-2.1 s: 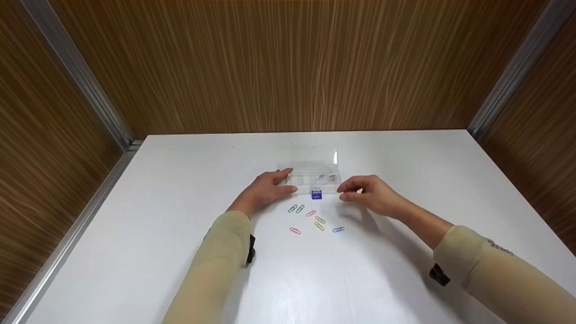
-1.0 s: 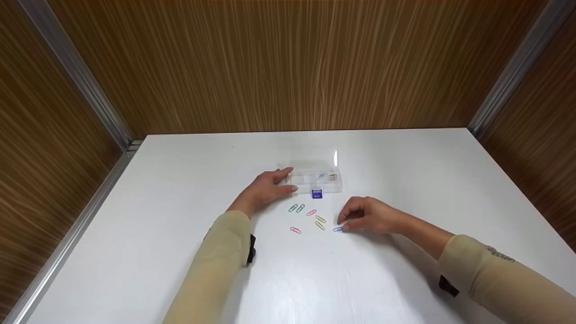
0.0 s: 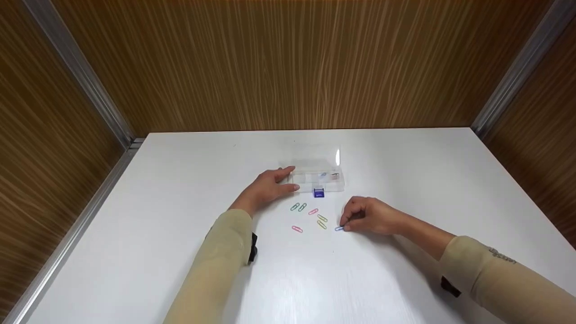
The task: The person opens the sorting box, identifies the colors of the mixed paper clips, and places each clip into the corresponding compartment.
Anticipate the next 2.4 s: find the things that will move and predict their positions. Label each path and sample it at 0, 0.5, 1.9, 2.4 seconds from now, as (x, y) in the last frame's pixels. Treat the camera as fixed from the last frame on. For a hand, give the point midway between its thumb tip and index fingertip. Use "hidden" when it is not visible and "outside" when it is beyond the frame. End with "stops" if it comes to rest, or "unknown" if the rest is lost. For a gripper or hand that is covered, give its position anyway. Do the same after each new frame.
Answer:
blue paper clip: (340, 229) (341, 230) (340, 226) (340, 200)
right hand: (348, 226) (349, 226) (348, 225) (347, 202)

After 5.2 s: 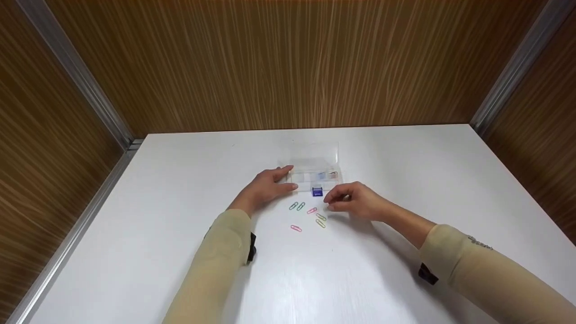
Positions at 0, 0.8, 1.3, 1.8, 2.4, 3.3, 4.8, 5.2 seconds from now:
yellow paper clip: (321, 217) (321, 217) (321, 217) (322, 216) (322, 216) (321, 218) (326, 204) (321, 175)

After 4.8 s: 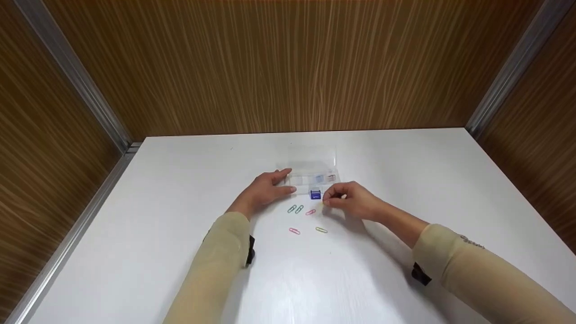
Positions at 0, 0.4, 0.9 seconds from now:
yellow paper clip: (324, 207) (319, 178) (312, 169)
right hand: (329, 201) (328, 178) (322, 167)

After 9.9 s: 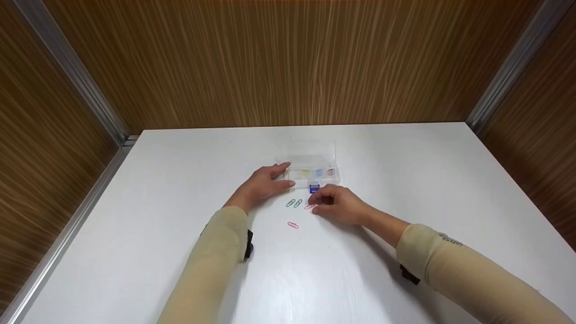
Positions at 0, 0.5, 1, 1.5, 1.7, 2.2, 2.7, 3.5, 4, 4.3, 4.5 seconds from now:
pink paper clip: (310, 206) (309, 207) (310, 211) (310, 212) (309, 212) (310, 211) (310, 212) (323, 188) (330, 170) stops
right hand: (316, 205) (316, 206) (317, 208) (318, 209) (317, 208) (318, 208) (318, 208) (328, 186) (338, 168) (336, 171) (336, 172)

